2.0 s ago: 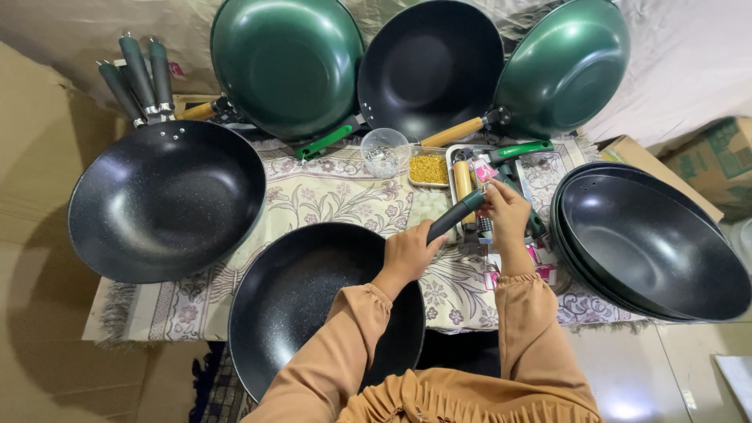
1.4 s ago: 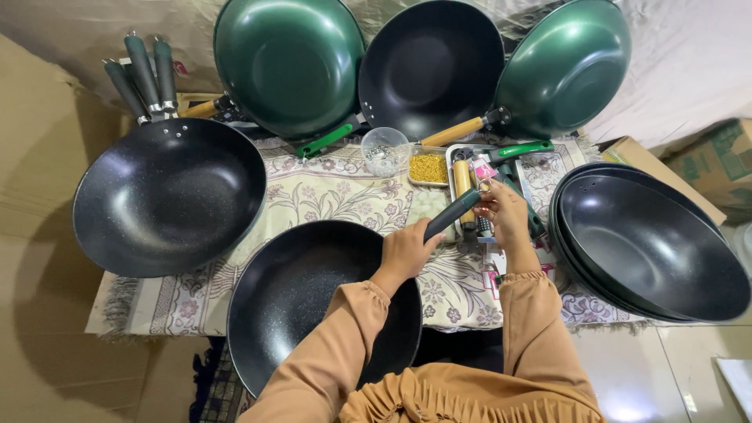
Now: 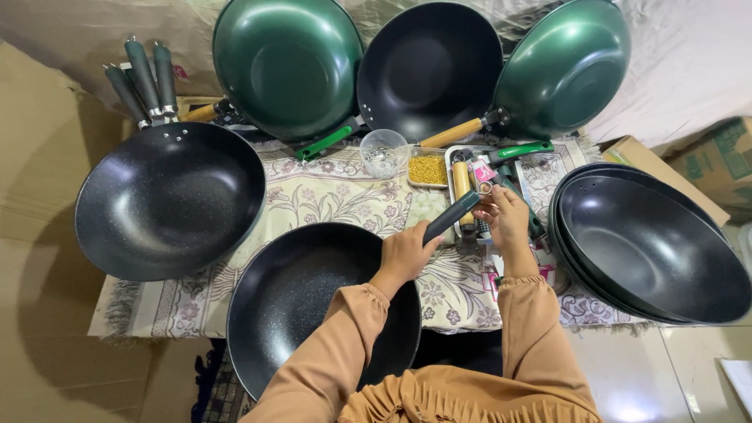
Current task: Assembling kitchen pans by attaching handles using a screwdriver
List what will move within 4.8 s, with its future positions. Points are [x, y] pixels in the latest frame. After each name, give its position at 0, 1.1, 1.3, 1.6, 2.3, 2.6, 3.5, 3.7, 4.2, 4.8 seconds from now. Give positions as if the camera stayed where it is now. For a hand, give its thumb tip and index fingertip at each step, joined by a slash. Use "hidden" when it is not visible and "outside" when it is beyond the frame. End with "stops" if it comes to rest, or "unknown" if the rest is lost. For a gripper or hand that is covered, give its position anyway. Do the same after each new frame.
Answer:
right hand: [497, 184]/[491, 190] [490, 182]/[486, 186] [480, 188]/[482, 181] [490, 199]/[489, 177] [501, 186]/[491, 190] [495, 190]/[489, 192] [482, 192]/[495, 186] [489, 192]/[490, 178] [489, 189]/[490, 181] [496, 183]/[492, 181]

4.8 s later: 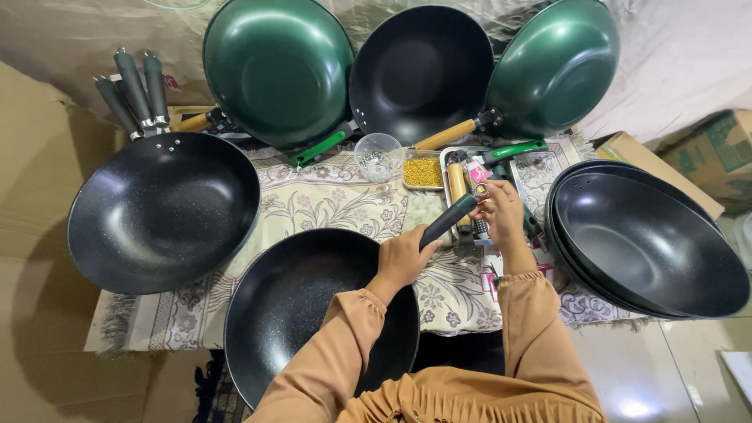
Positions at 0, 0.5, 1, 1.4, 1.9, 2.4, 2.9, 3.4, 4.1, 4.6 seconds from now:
right hand: [490, 183]/[487, 181] [491, 186]/[489, 188] [489, 188]/[482, 178] [490, 186]/[488, 186] [489, 192]/[484, 176] [488, 189]/[487, 179] [487, 196]/[485, 178] [482, 186]/[485, 182] [483, 199]/[485, 179] [483, 187]/[485, 192]

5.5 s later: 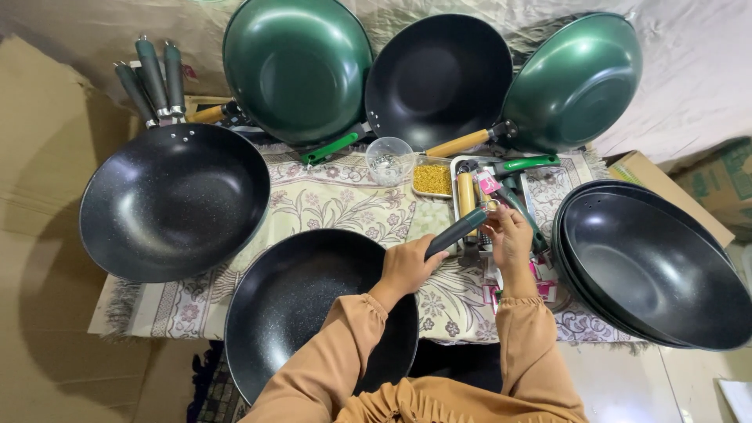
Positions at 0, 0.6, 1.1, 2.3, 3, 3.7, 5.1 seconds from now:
right hand: [503, 204]/[499, 214] [495, 199]/[500, 205] [504, 199]/[498, 211] [500, 208]/[501, 192] [506, 205]/[500, 199] [498, 204]/[497, 196] [495, 199]/[499, 202]

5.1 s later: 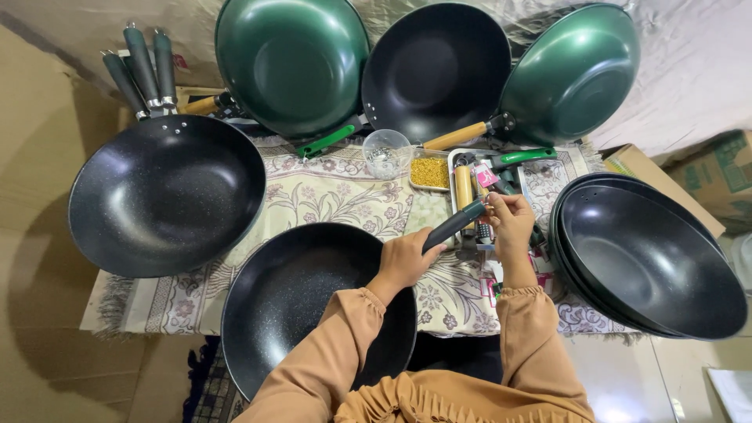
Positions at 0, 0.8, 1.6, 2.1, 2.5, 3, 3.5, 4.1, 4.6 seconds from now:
left hand: [443, 247]/[431, 232] [443, 248]/[431, 232] [462, 232]/[466, 206] stops
right hand: [492, 193]/[497, 196] [487, 208]/[483, 199] [485, 208]/[482, 208] [490, 214]/[490, 200] [494, 218]/[497, 202] [491, 225]/[496, 200] [485, 220]/[488, 186] [492, 211]/[487, 197] [489, 199]/[487, 194]

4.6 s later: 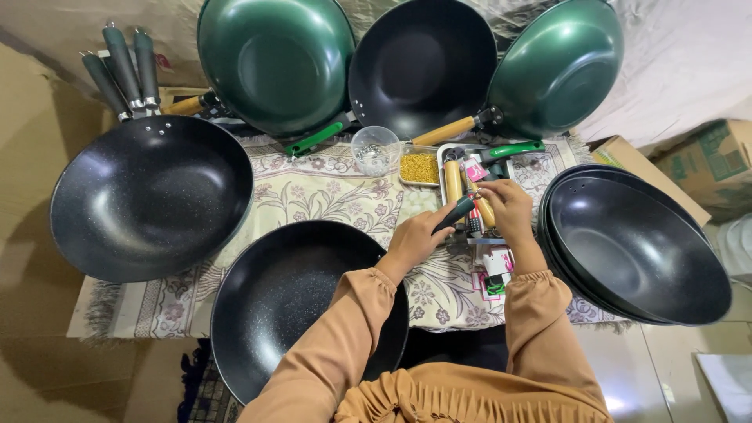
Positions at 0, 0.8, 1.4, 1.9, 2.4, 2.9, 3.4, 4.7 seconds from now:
right hand: [479, 190]/[477, 185] [484, 187]/[480, 175] [484, 187]/[476, 174] [485, 198]/[482, 178] [495, 192]/[491, 179] [492, 201]/[482, 181] [494, 204]/[484, 191] [494, 192]/[483, 179]

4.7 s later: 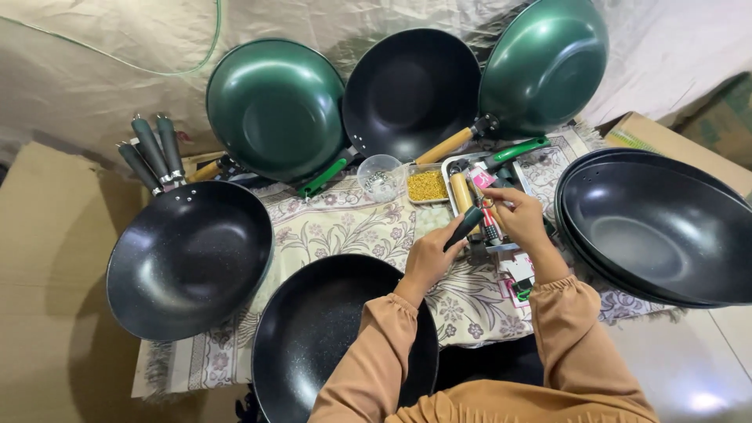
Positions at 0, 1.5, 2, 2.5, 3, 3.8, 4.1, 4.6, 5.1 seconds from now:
left hand: [466, 243]/[463, 214] [467, 242]/[461, 214] [466, 241]/[460, 213] [460, 246]/[456, 218] [444, 269]/[421, 269] [441, 269]/[420, 270] [439, 270]/[421, 266] stops
right hand: [499, 204]/[484, 193] [495, 197]/[495, 184] [485, 197]/[484, 185] [486, 205]/[489, 185] [486, 209]/[486, 190] [485, 199]/[488, 199] [491, 196]/[497, 209] [480, 206]/[484, 211] [482, 215]/[480, 206]

